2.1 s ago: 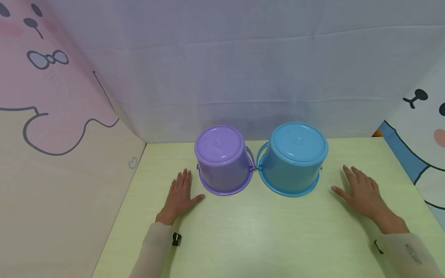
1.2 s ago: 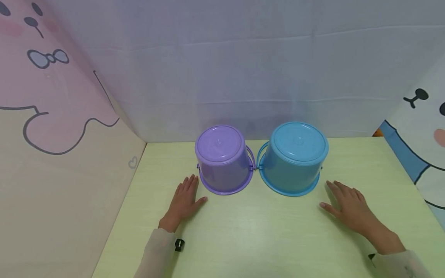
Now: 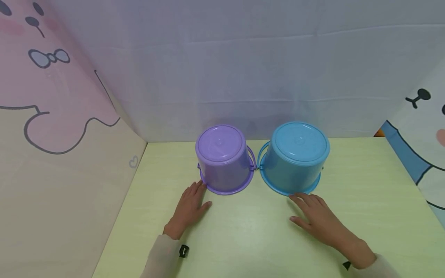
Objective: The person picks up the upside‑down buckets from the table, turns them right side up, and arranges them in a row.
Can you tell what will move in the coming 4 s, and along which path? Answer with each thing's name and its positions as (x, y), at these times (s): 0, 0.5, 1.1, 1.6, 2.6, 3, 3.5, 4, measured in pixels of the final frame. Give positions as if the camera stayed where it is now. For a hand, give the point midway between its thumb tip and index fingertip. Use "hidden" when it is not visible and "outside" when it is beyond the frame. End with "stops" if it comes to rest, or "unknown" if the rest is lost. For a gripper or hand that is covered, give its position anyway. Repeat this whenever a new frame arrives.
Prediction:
right hand: (288, 208) (271, 206) (254, 202) (248, 197) (246, 193) stops

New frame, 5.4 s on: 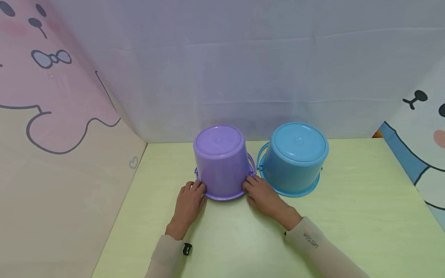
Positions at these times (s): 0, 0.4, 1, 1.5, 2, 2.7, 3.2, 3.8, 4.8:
purple plastic bucket: (222, 163) (223, 161) (223, 159) (224, 159) (225, 157) (224, 154) (224, 153) (225, 156) (225, 164)
left hand: (202, 195) (202, 193) (203, 193) (202, 191) (202, 188) (197, 184) (196, 183) stops
right hand: (245, 193) (245, 192) (246, 190) (246, 189) (246, 186) (248, 181) stops

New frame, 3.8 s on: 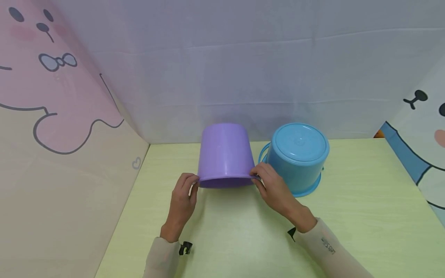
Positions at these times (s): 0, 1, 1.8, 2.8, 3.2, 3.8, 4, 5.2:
purple plastic bucket: (226, 156) (226, 164) (226, 165) (224, 165) (224, 166) (224, 169) stops
right hand: (251, 178) (250, 178) (258, 182) (255, 187) (255, 187) (255, 185) (255, 183) (256, 178)

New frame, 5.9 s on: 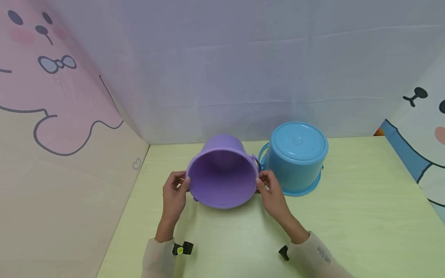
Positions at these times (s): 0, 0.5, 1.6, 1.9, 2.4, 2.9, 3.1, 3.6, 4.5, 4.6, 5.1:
purple plastic bucket: (222, 171) (222, 171) (221, 166) (220, 166) (221, 164) (220, 162) (220, 162) (220, 161) (219, 157) stops
left hand: (187, 176) (187, 174) (187, 172) (187, 172) (187, 170) (186, 168) (186, 168) (186, 166) (186, 161) stops
right hand: (255, 178) (255, 176) (255, 168) (253, 170) (253, 167) (252, 163) (252, 161) (251, 157) (249, 148) stops

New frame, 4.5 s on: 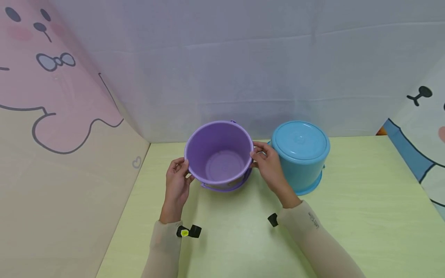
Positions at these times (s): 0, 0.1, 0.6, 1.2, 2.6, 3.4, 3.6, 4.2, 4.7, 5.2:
left hand: (186, 160) (187, 159) (186, 158) (186, 156) (186, 154) (193, 171) (198, 176) (213, 187) (228, 191) (238, 192)
right hand: (250, 147) (250, 147) (248, 145) (248, 144) (248, 142) (255, 170) (257, 175) (270, 181) (278, 184) (286, 186)

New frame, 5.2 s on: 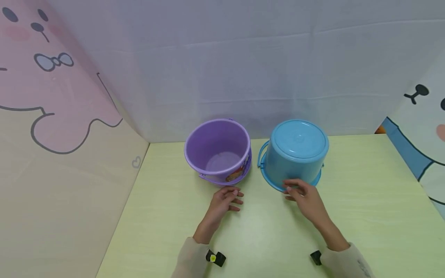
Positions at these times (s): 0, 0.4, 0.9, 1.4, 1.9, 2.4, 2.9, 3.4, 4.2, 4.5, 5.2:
left hand: (237, 191) (242, 190) (247, 189) (252, 187) (263, 190) (272, 194) (274, 194) (276, 195) (274, 194) (274, 195) (273, 199)
right hand: (285, 185) (292, 185) (299, 186) (302, 187) (304, 192) (304, 194) (305, 194) (305, 194) (301, 199) (300, 201) (298, 205)

